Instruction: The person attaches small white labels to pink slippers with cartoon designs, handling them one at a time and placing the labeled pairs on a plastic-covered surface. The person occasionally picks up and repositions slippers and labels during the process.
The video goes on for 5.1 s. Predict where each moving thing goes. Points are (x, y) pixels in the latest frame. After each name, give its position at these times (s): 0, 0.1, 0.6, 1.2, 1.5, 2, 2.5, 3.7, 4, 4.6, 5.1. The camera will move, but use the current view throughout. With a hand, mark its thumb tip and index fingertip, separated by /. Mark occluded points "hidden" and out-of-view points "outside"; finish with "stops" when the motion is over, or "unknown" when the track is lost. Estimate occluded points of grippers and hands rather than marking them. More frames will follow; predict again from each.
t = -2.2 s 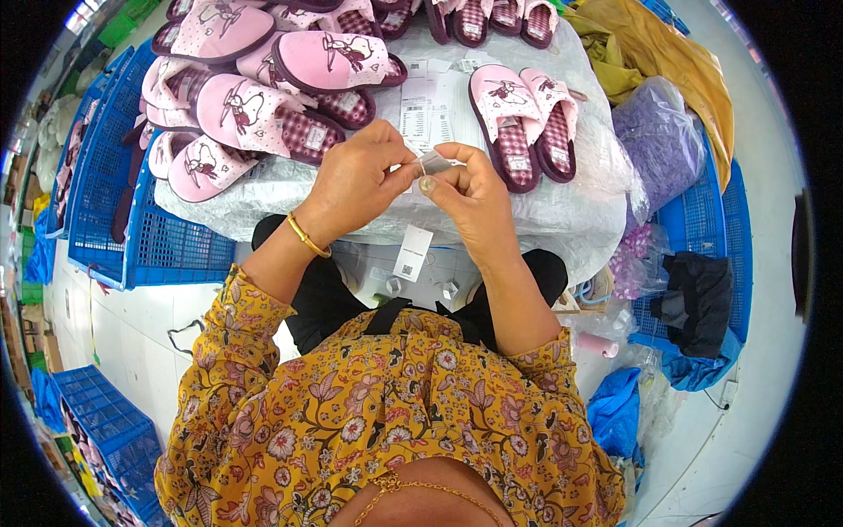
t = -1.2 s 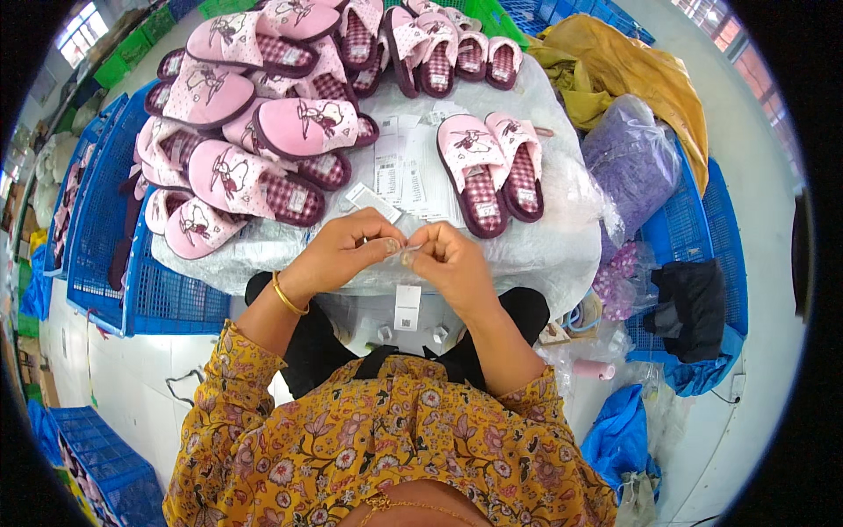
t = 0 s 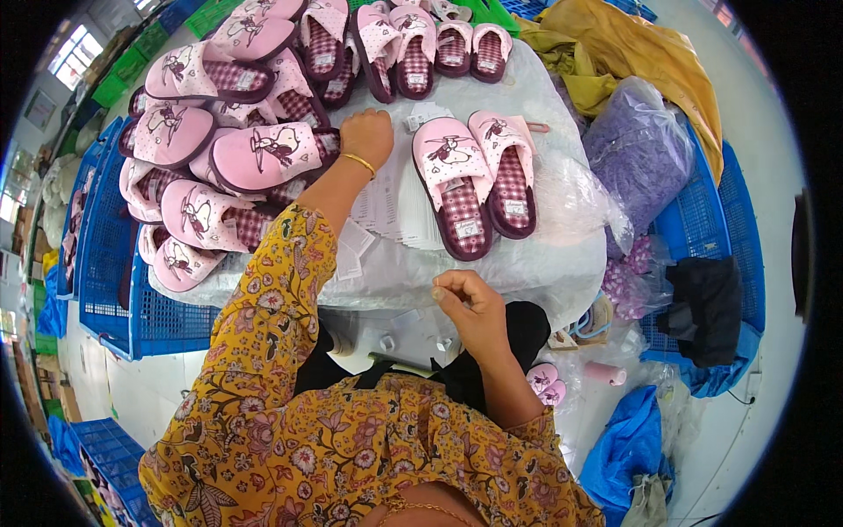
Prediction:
pink cartoon slipper with plaid insole: (453, 186) (453, 186) (453, 186) (453, 186) (453, 186) (453, 186) (453, 186) (448, 204) (449, 204) (450, 204) (457, 203)
white hang tag with QR code: (411, 335) (409, 337) (414, 334) (388, 341) (396, 342) (416, 346) hidden (490, 316) (490, 318) (492, 314) (510, 284)
white printed label: hidden hidden (414, 332) (388, 338) (396, 339) (417, 343) hidden (489, 312) (490, 315) (491, 310) (517, 288)
small white label: hidden hidden (382, 197) (394, 261) (407, 272) (417, 296) hidden hidden hidden hidden hidden
left hand: (382, 129)/(377, 126) (378, 130)/(376, 127) (373, 199)/(387, 187) (379, 270)/(390, 252) (387, 280)/(398, 269) (406, 290)/(404, 293) (462, 261)/(466, 254) (469, 167)/(480, 167) (470, 170)/(483, 169) (475, 163)/(482, 161) (483, 154)/(489, 150)
right hand: (436, 292)/(438, 282) (433, 293)/(434, 284) (421, 274)/(429, 253) (394, 274)/(403, 250) (403, 282)/(408, 264) (414, 306)/(429, 283) (472, 282)/(479, 275) (487, 194)/(495, 178) (484, 192)/(493, 179) (482, 182)/(494, 173) (489, 166)/(484, 164)

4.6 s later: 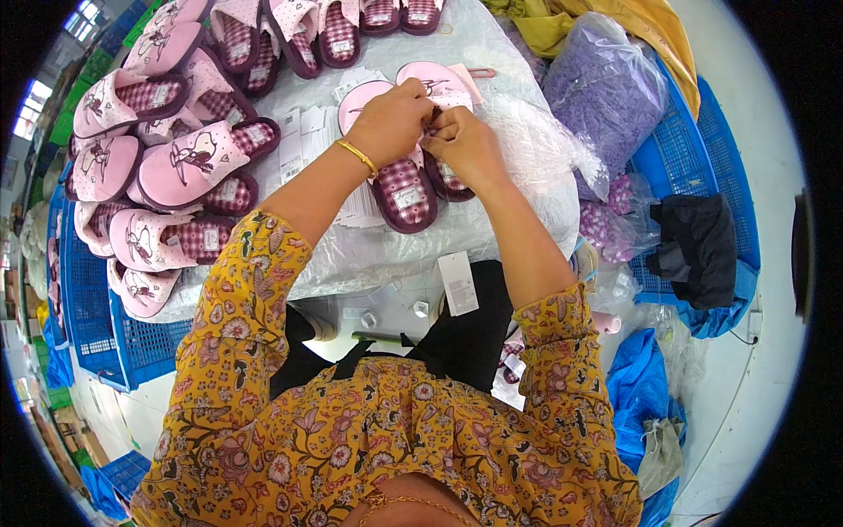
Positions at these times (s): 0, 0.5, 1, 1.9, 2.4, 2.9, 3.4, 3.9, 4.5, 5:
pink cartoon slipper with plaid insole: (395, 171) (397, 169) (397, 162) (394, 160) (394, 164) (389, 152) stops
white hang tag with QR code: (458, 283) (472, 249) (453, 242) (453, 245) (453, 244) (459, 230) (454, 235) (472, 184) (432, 193) (430, 196)
white printed label: (457, 279) (481, 253) (457, 231) (455, 236) (456, 235) (477, 235) (461, 240) hidden hidden hidden
left hand: (416, 123)/(423, 119) (415, 113)/(421, 106) (396, 158)/(413, 146) (408, 156)/(417, 147) (403, 149)/(412, 140) (387, 124)/(383, 117) (403, 142)/(398, 134) (401, 146)/(397, 143) (396, 143)/(401, 143) (404, 159)/(415, 150)
right hand: (426, 143)/(439, 131) (427, 124)/(423, 123) (428, 165)/(432, 144) (429, 159)/(429, 145) (424, 163)/(430, 149) (451, 183)/(463, 164) (448, 223)/(479, 180) (470, 191)/(476, 145) (442, 193)/(441, 174) (436, 194)/(433, 179)

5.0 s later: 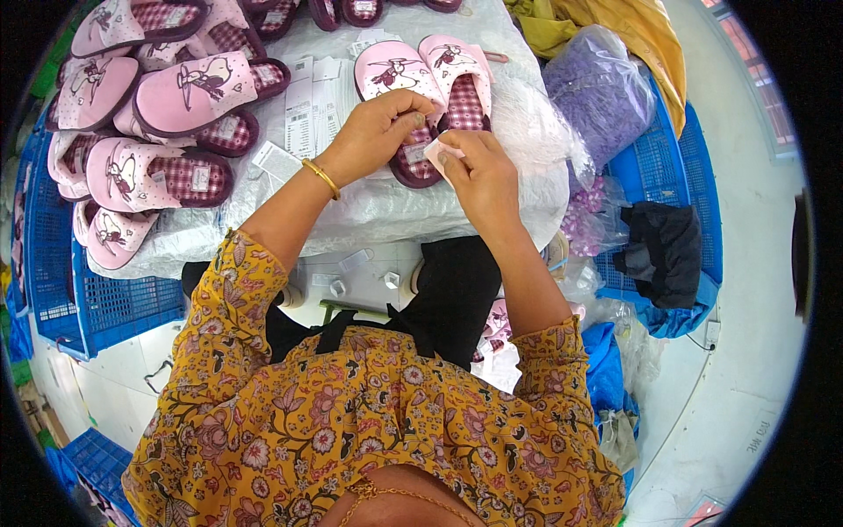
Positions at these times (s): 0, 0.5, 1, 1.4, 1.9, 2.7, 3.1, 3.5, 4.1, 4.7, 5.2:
pink cartoon slipper with plaid insole: (402, 112) (402, 112) (402, 112) (402, 112) (402, 112) (412, 94) outside hidden hidden hidden hidden
pink cartoon slipper with plaid insole: (461, 97) (461, 97) (461, 97) (461, 97) (461, 97) (454, 71) outside hidden hidden hidden hidden
pink cartoon slipper with plaid insole: (208, 92) (208, 92) (208, 92) (208, 92) (208, 92) (208, 92) (208, 92) (208, 92) (208, 92) (225, 67) (171, 86)
white hang tag with QR code: (441, 158) (443, 161) (442, 165) (441, 166) (441, 167) (495, 156) outside hidden hidden hidden hidden
left hand: (421, 119)/(431, 113) (427, 142)/(437, 135) (423, 146)/(436, 136) (423, 147)/(438, 136) (427, 147)/(436, 133) (327, 160)/(326, 145) (326, 153)/(325, 144) (338, 149)/(336, 141) (277, 200)/(273, 190) (219, 190)/(191, 177) (149, 179)/(120, 177)
right hand: (448, 157)/(447, 142) (446, 153)/(448, 144) (447, 153)/(449, 143) (444, 154)/(446, 145) (438, 158)/(446, 149) (452, 80)/(450, 62) outside (315, 76)/(312, 73) (258, 101)/(262, 78) (258, 78)/(263, 44) (198, 136)/(169, 111)

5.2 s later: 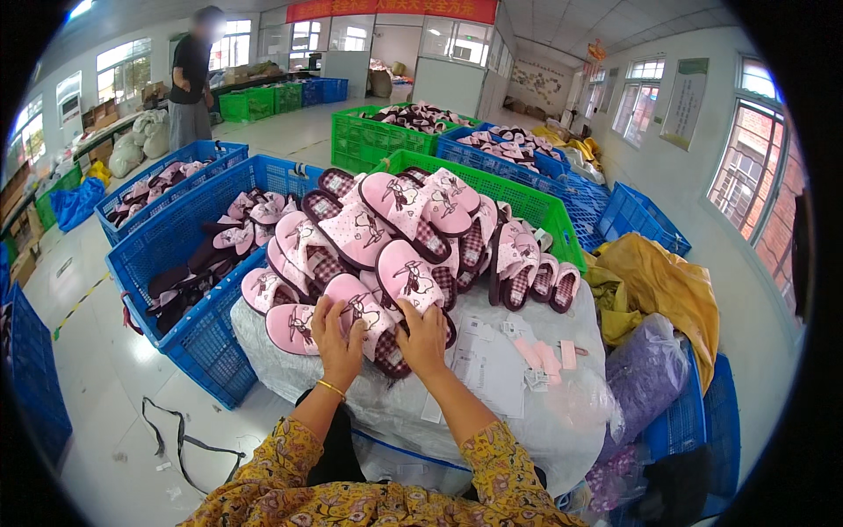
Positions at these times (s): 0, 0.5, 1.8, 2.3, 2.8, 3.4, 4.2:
pink cartoon slipper with plaid insole: (414, 287) (422, 294) (536, 373) stops
pink cartoon slipper with plaid insole: (366, 321) (375, 321) (495, 367) (495, 374) stops
left hand: (359, 325)/(340, 304) (354, 320)/(336, 299) (418, 372)/(418, 362) (419, 375)/(417, 369) (416, 372)/(416, 366) (434, 425)/(439, 397) (429, 397)/(432, 379)
right hand: (404, 327)/(403, 300) (408, 319)/(409, 309) (522, 370)/(526, 355) (513, 367)/(527, 353) outside (447, 395)/(453, 375) (441, 397)/(446, 377)

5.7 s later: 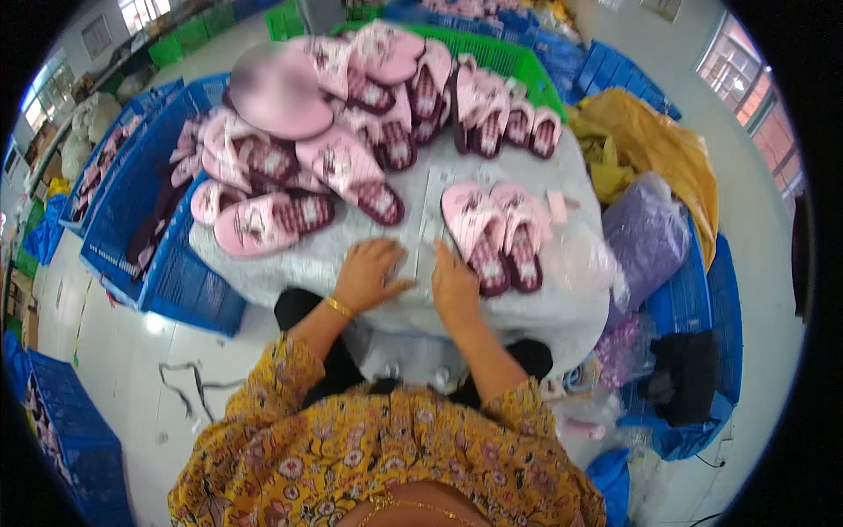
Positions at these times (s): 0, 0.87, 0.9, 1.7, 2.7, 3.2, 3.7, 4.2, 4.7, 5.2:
white barcode label: (425, 263) (425, 263) (425, 263) (414, 253) (429, 241) (431, 243) (444, 241) (450, 251) hidden hidden
left hand: (410, 285)/(401, 252) (410, 279)/(402, 247) (410, 279)/(402, 247) (409, 277)/(402, 243) (411, 277)/(401, 246) (412, 279)/(401, 246) (406, 277)/(396, 242) (408, 261)/(399, 232) (401, 233)/(400, 230) (388, 241)/(379, 232)
right hand: (438, 268)/(439, 239) (436, 263)/(439, 248) (435, 264)/(440, 249) (423, 271)/(434, 253) (440, 261)/(453, 245) (439, 264)/(450, 251) (450, 261)/(457, 250) (451, 271)/(460, 259) (504, 257)/(513, 249) (559, 207)/(568, 200)

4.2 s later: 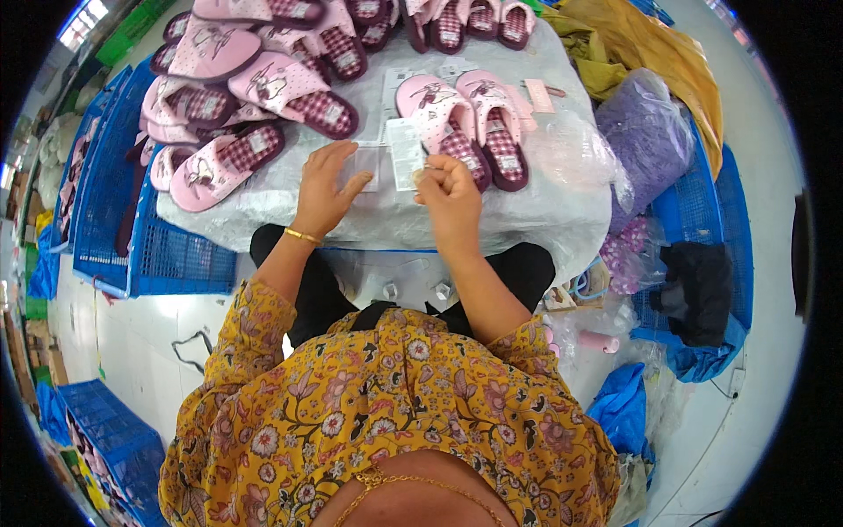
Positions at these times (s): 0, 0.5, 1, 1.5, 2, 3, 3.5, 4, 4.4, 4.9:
pink paper tag: (539, 96) (539, 96) (534, 94) (532, 91) (477, 74) (564, 116) (580, 132) (595, 149) (607, 163) (493, 204)
left hand: (368, 176)/(353, 147) (359, 148)/(359, 146) (347, 160)/(338, 153) (353, 164)/(344, 155) (381, 144)/(374, 119) (568, 113)/(568, 116) (579, 170)/(571, 168) (567, 161)/(559, 158) (596, 165)/(591, 159) (482, 211)/(486, 201)
right hand: (415, 177)/(425, 162) (474, 154)/(483, 143) (538, 99)/(548, 91) (530, 103)/(544, 92) (491, 95)/(497, 90) (562, 200)/(557, 188) (542, 218)/(545, 215) (490, 280)/(488, 274) (533, 265)/(536, 257) (503, 244)/(513, 214)

